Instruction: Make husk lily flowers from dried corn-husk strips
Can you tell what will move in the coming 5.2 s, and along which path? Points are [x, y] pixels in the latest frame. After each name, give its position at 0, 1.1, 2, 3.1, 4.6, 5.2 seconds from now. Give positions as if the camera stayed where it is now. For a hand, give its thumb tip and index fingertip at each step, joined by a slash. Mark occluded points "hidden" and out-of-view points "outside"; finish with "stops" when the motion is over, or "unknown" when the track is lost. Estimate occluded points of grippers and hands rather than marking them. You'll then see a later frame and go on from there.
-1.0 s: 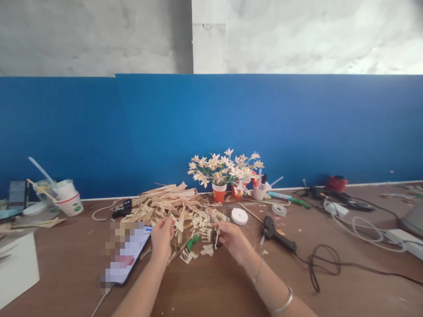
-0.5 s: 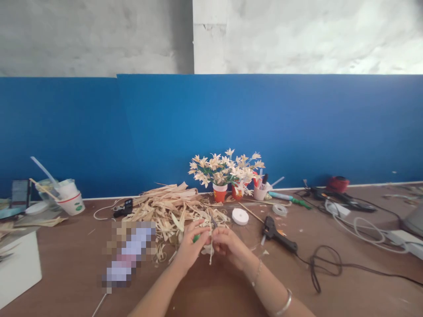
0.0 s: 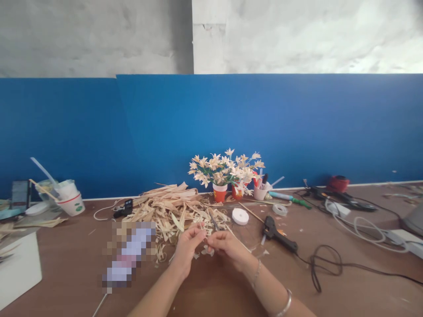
right hand: [207, 240]/[209, 247] [209, 232]/[214, 240] [208, 236]/[211, 241] [212, 233]/[209, 236] [217, 228]/[213, 230] [211, 236]/[208, 231]

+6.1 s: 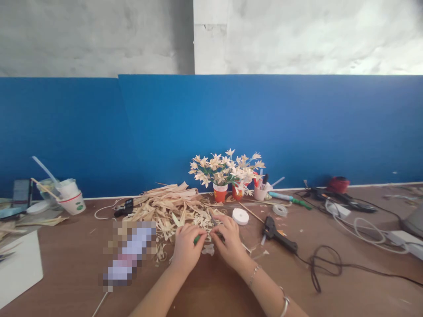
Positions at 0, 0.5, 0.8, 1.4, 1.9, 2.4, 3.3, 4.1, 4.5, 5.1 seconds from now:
left hand: [205, 235]/[208, 237] [205, 229]/[206, 235] [208, 232]/[211, 231] [212, 237]/[213, 231] [216, 236]/[215, 244] [216, 237]/[214, 247] [214, 240]/[215, 247] [212, 238]/[210, 246] [210, 239]/[210, 247] [201, 235]/[202, 240]

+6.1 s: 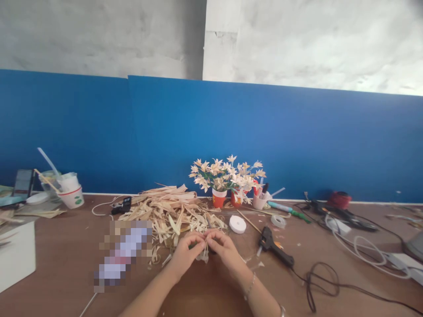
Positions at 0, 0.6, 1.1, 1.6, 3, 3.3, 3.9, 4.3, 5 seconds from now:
narrow corn-husk strip: [205, 238] [196, 235] [189, 226] [204, 239] [206, 242] [208, 243] [206, 242] [205, 242] [201, 237]
black hot glue gun: [271, 244] [271, 244] [271, 244] [271, 244] [271, 244] [271, 244] [270, 242] [270, 241] [235, 235]
left hand: [205, 242]/[207, 249] [193, 236]/[195, 242] [190, 228]/[192, 231] [205, 241]/[206, 246] [206, 243]/[207, 250] [206, 246]/[207, 251] [204, 243]/[205, 248] [203, 242]/[204, 247] [202, 237]/[202, 243]
right hand: [208, 239]/[208, 246] [212, 233]/[212, 242] [211, 233]/[212, 239] [207, 240]/[205, 235] [208, 239]/[207, 245] [210, 236]/[213, 244] [255, 230]/[250, 224] [280, 253]/[276, 243] [231, 239]/[232, 239]

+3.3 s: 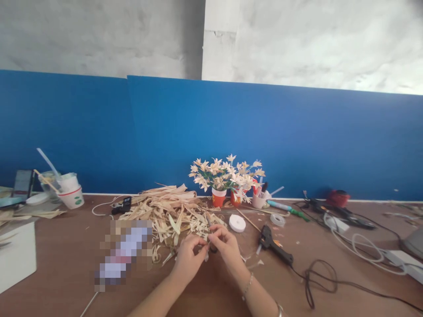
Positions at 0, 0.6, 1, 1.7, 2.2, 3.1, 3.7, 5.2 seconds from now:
narrow corn-husk strip: [208, 242] [206, 240] [205, 241] [201, 236] [205, 243] stops
black hot glue gun: [270, 242] [269, 240] [269, 239] [235, 234] [220, 227] [222, 229] stops
left hand: [206, 245]/[207, 250] [204, 242]/[205, 247] [203, 241]/[204, 246] [202, 236]/[202, 242] [208, 243]/[206, 251] [203, 244]/[205, 250] [204, 244]/[206, 250] [204, 245]/[207, 237]
right hand: [210, 235]/[213, 243] [255, 229]/[250, 223] [279, 252]/[276, 242] [230, 238]/[232, 237] [209, 233]/[212, 237] [211, 232]/[212, 239] [210, 233]/[211, 240] [212, 236]/[212, 238]

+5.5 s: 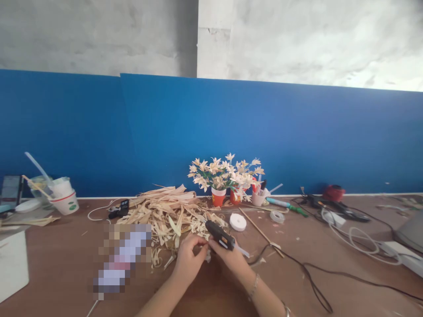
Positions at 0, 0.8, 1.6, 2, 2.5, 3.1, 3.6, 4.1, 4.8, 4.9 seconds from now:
narrow corn-husk strip: [208, 244] [208, 243] [209, 245] [209, 245] [209, 245] [209, 245] [200, 237] stops
black hot glue gun: [221, 236] [222, 234] [222, 235] [224, 232] [224, 233] [226, 233] [223, 235] [216, 243] stops
left hand: [205, 245]/[208, 249] [206, 245]/[208, 250] [207, 245]/[209, 252] [206, 246]/[209, 252] [208, 246]/[209, 253] [207, 247]/[209, 252] [199, 237]/[201, 241] stops
right hand: [209, 240]/[209, 241] [210, 238]/[211, 241] [210, 240]/[210, 243] [212, 238]/[213, 239] [210, 239]/[214, 244] [212, 236]/[213, 241] [213, 239]/[215, 242] [211, 245]/[213, 251] stops

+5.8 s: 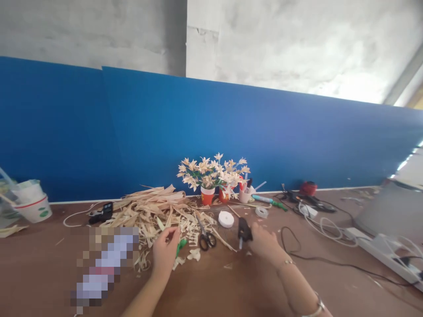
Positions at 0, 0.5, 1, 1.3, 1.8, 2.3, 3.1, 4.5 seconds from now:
narrow corn-husk strip: [178, 229] [179, 229] [181, 229] [181, 229] [191, 236] [192, 237] [195, 239] [196, 240]
black hot glue gun: [245, 232] [256, 237] stops
small corn-husk petal: hidden hidden [196, 250] [198, 247] [197, 235] [197, 236] [200, 233] [198, 237]
left hand: [180, 229]/[180, 232] [179, 229]/[180, 232] [181, 230]/[182, 232] [183, 231]/[184, 235] [189, 239]/[192, 242] [191, 240]/[193, 245] [194, 241]/[196, 246] [197, 243]/[196, 244]
right hand: [252, 242]/[249, 234] [225, 234]/[223, 237] [202, 251]/[194, 251] [202, 247]/[196, 249] [197, 234]/[198, 237] [200, 237]/[198, 238] [203, 229]/[199, 223] [199, 232]/[203, 237]

